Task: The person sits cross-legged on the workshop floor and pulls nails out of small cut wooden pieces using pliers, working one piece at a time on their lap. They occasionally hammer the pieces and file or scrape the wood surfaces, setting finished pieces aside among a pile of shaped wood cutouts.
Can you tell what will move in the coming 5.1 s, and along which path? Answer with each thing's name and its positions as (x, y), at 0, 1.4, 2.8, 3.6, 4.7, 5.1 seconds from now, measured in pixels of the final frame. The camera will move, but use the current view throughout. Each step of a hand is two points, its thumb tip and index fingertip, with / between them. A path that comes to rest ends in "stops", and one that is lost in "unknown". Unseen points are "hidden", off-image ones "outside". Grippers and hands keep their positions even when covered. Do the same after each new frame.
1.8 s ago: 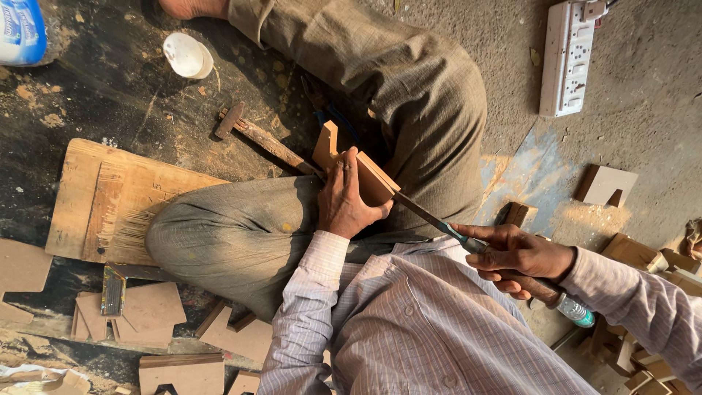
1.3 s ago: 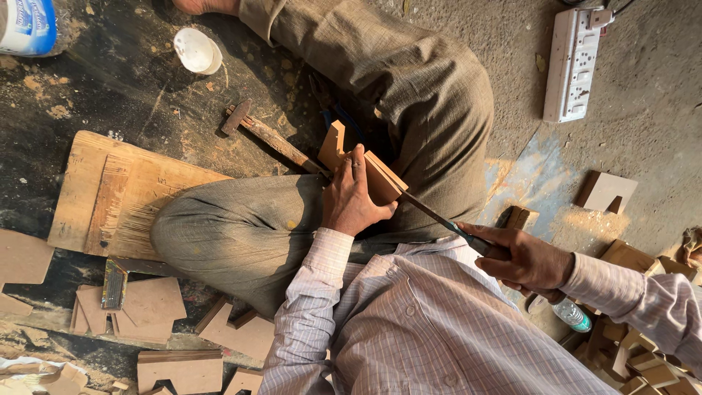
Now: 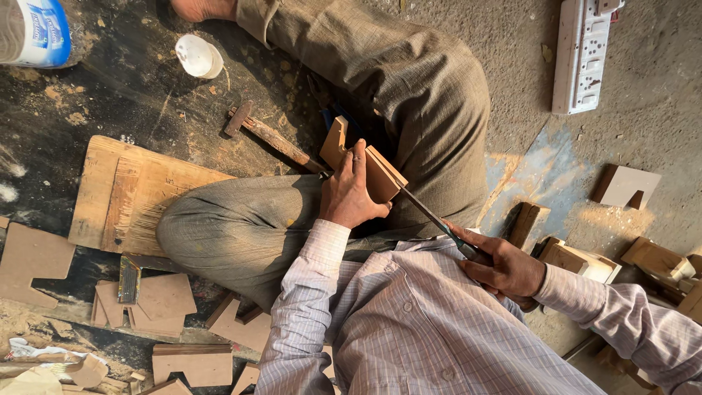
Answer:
chisel with teal neck and wooden handle: (458, 241) (447, 241) (420, 220) (444, 259) (399, 267) (396, 268)
thick notched wooden piece: (371, 176) (372, 177) (363, 187) (290, 232) (292, 214) (290, 218)
thin notched wooden piece: (384, 163) (383, 162) (375, 161) (291, 204) (286, 180) (283, 180)
left hand: (387, 207)/(357, 137) (383, 208)/(356, 137) (356, 128)/(329, 142) (242, 211)/(243, 212) (243, 233)/(252, 229) (236, 249)/(234, 238)
right hand: (466, 269)/(446, 225) (458, 267)/(436, 229) (444, 233)/(417, 214) (481, 272)/(442, 264) (437, 281)/(400, 268) (432, 284)/(394, 272)

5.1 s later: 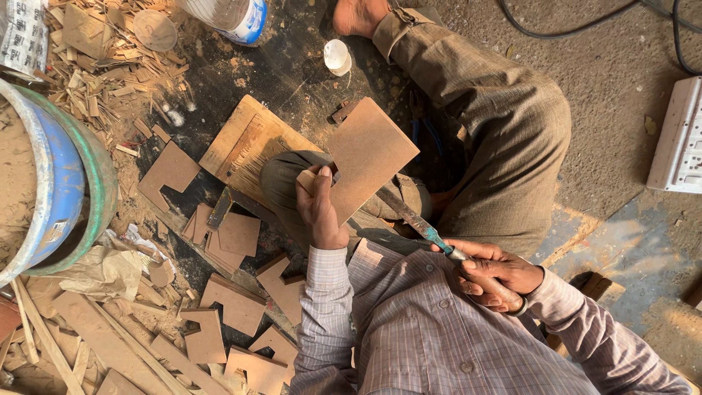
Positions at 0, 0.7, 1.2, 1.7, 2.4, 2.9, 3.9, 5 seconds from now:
chisel with teal neck and wooden handle: (439, 241) (429, 236) (429, 236) (431, 228) (420, 230) (513, 198) hidden hidden
thick notched wooden piece: (366, 168) (359, 162) (358, 163) (370, 168) (359, 174) (353, 166) (326, 153) (331, 232)
thin notched wooden piece: (367, 151) (361, 146) (359, 145) (377, 145) (388, 123) (395, 115) stops
blue-handled pliers: (421, 121) (421, 121) (421, 121) (421, 121) (421, 121) (421, 121) (421, 121) (419, 140)
left hand: (321, 173)/(321, 170) (280, 175)/(315, 180) (281, 174)/(314, 178) (288, 171)/(327, 175) (294, 170)/(305, 154) (278, 175)/(310, 177) (291, 210)/(309, 198) (313, 240)/(299, 229)
right hand: (468, 263)/(436, 246) (455, 256)/(425, 241) (453, 262)/(425, 239) (447, 258)/(429, 224) (438, 259)/(424, 225) (511, 240)/(512, 205) (531, 186)/(527, 177) (390, 149)/(423, 105)

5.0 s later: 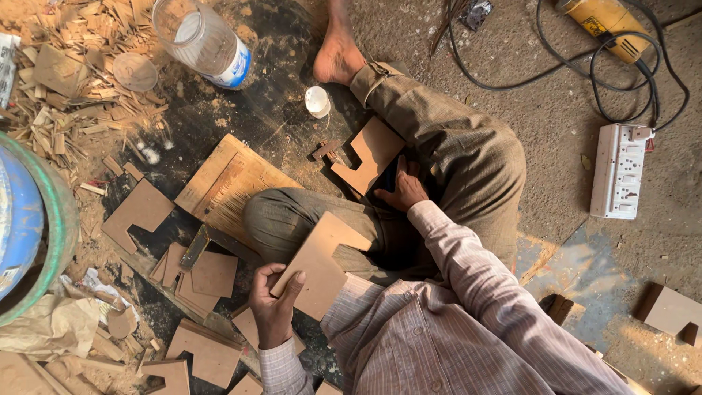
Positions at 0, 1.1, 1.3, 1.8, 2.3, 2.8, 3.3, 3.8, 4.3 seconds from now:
thick notched wooden piece: (318, 266) (321, 230) (331, 237) (347, 245) (349, 246) (352, 240) (346, 234) (355, 231) (316, 220)
blue-handled pliers: (395, 176) (374, 291) (375, 292) (382, 293) stops
left hand: (301, 274)/(286, 264) (321, 253)/(316, 236) (324, 256)/(319, 237) (319, 257)/(326, 243) (323, 259)/(327, 242) (326, 255)/(323, 239) (312, 252)/(313, 242) (324, 247)/(320, 236) (310, 246)/(301, 231)
right hand: (372, 184)/(400, 144) (390, 304)/(368, 300) (391, 304)/(366, 300) (397, 307)/(376, 305) (394, 306)/(383, 312) (398, 302)/(380, 307) (399, 303)/(385, 316) (396, 303)/(383, 312) (395, 307)/(375, 306)

